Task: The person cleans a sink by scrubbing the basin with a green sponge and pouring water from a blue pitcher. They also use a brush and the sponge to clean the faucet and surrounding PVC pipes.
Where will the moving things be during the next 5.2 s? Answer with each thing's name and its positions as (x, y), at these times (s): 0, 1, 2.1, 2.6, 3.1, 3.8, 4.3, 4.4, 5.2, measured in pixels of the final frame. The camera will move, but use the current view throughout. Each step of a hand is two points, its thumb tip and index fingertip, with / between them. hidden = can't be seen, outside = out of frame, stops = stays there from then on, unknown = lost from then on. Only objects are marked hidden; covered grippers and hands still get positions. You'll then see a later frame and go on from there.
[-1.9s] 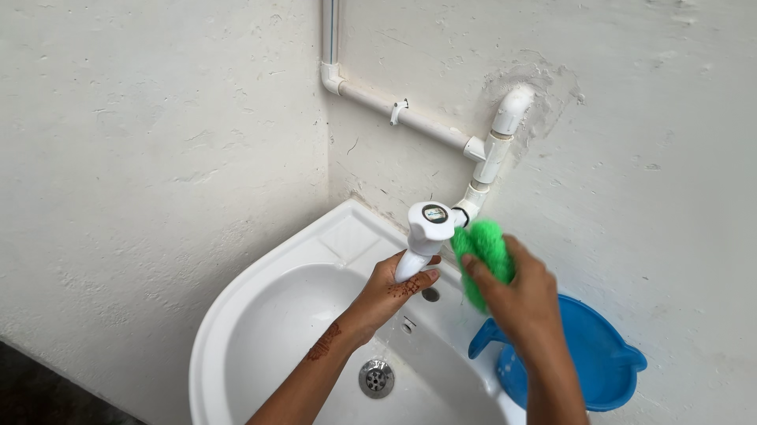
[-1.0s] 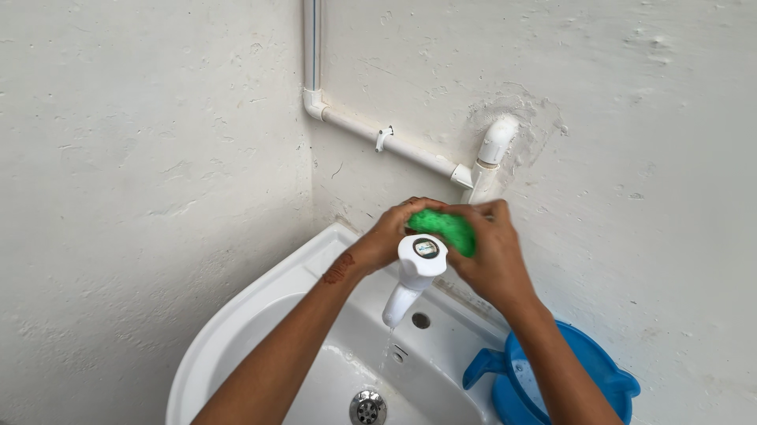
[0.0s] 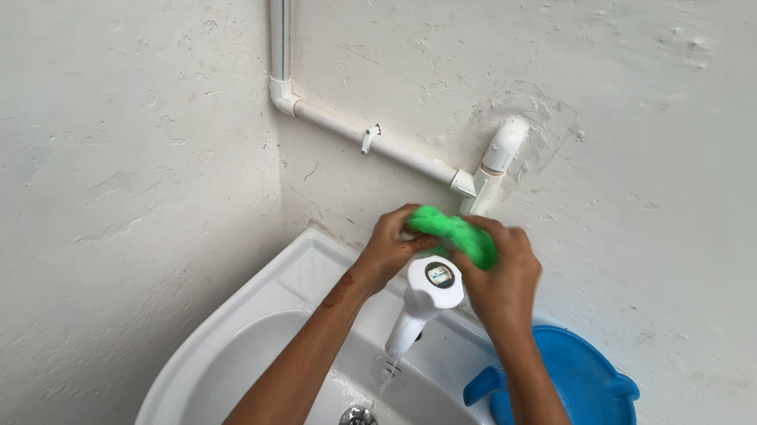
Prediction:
green scrubbing sponge: (454, 234) (425, 229) (468, 272) (440, 242) (444, 240) (432, 241) (453, 250) (437, 237) (459, 240)
left hand: (446, 243)/(444, 221) (423, 245)/(424, 231) (411, 296)/(411, 267) (430, 255)/(438, 235) (429, 247)/(434, 238) (425, 254)/(431, 242) (442, 253)/(445, 241) (430, 254)/(436, 242) (445, 254)/(445, 237)
right hand: (456, 255)/(472, 224) (436, 246)/(451, 220) (468, 271)/(478, 267) (447, 259)/(465, 233) (444, 246)/(455, 236) (425, 248)/(437, 234) (460, 256)/(465, 249) (439, 244)/(447, 234) (460, 243)/(466, 240)

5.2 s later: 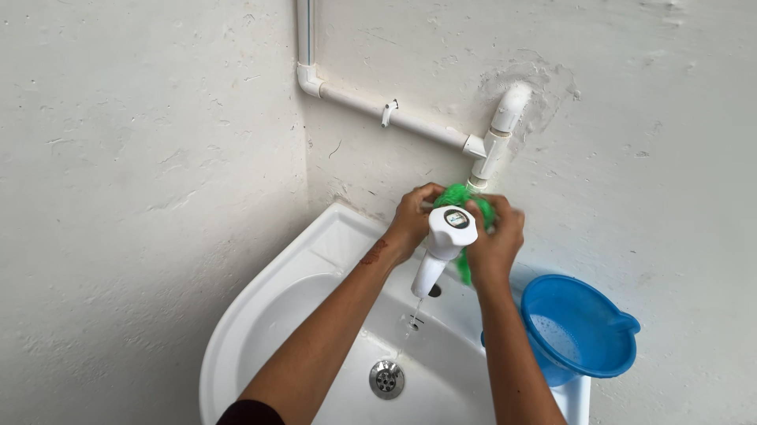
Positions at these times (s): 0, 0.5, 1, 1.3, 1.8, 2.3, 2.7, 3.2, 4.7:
green scrubbing sponge: (466, 203) (468, 209) (502, 187) (469, 196) (483, 197) (478, 197) (487, 177) (488, 164) (498, 140)
left hand: (454, 217)/(454, 202) (444, 224)/(452, 227) (451, 212)/(452, 199) (462, 191)/(471, 145) (472, 199)/(475, 174) (459, 199)/(467, 181) (461, 171)/(477, 154) (465, 159)/(473, 126) (439, 191)/(467, 225)
right hand: (467, 204)/(473, 202) (459, 203)/(470, 199) (498, 175)/(526, 146) (462, 202)/(470, 181) (478, 201)/(496, 178) (475, 208)/(484, 186) (487, 181)/(499, 158) (489, 174)/(499, 151) (507, 110)/(514, 85)

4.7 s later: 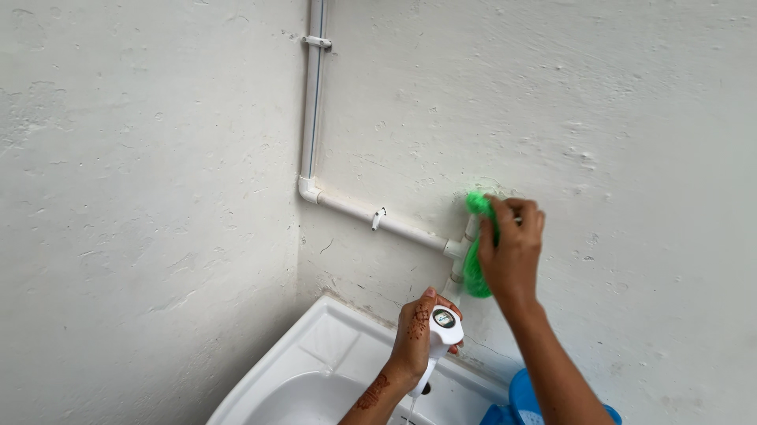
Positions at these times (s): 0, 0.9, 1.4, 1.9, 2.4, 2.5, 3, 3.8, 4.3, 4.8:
green scrubbing sponge: (478, 242) (456, 240) (452, 253) (441, 315) (457, 323) (452, 348) (449, 379) (476, 272) (439, 284) (417, 237)
left hand: (430, 286)/(456, 317) (435, 296)/(459, 325) (437, 292)/(464, 322) (438, 298)/(464, 321) (434, 304)/(459, 323) (433, 303)/(460, 322) stops
right hand: (483, 218)/(486, 200) (474, 230)/(472, 214) (488, 212)/(487, 199) (462, 314)/(461, 287) (463, 339)/(473, 316) (463, 341)/(473, 317) (462, 345)/(459, 312) (484, 265)/(489, 248) (452, 285)/(449, 271) (438, 254)/(428, 233)

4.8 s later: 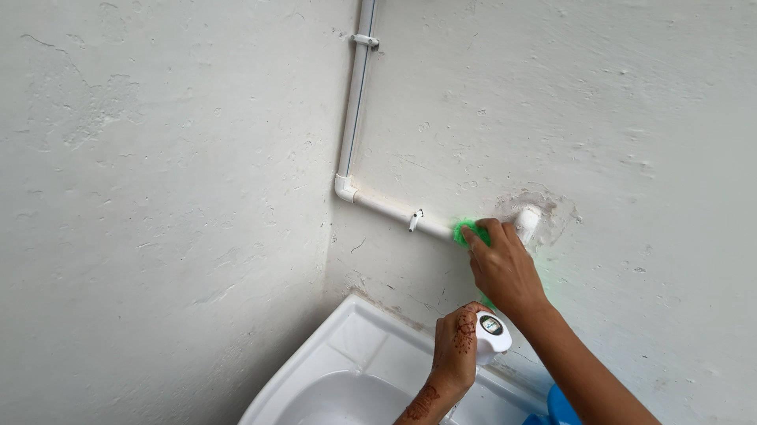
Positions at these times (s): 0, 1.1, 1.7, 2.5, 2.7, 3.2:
green scrubbing sponge: (472, 235) (483, 272) (523, 333) (592, 424) outside outside
left hand: (468, 301)/(497, 325) (473, 308)/(497, 328) (468, 304)/(484, 333) (417, 417)/(414, 417) (406, 405)/(402, 404) (242, 359)/(245, 352)
right hand: (475, 252)/(464, 230) (473, 259)/(459, 249) (518, 285)/(508, 266) (597, 390)/(623, 389) (572, 380)/(603, 369) (285, 345)/(295, 344)

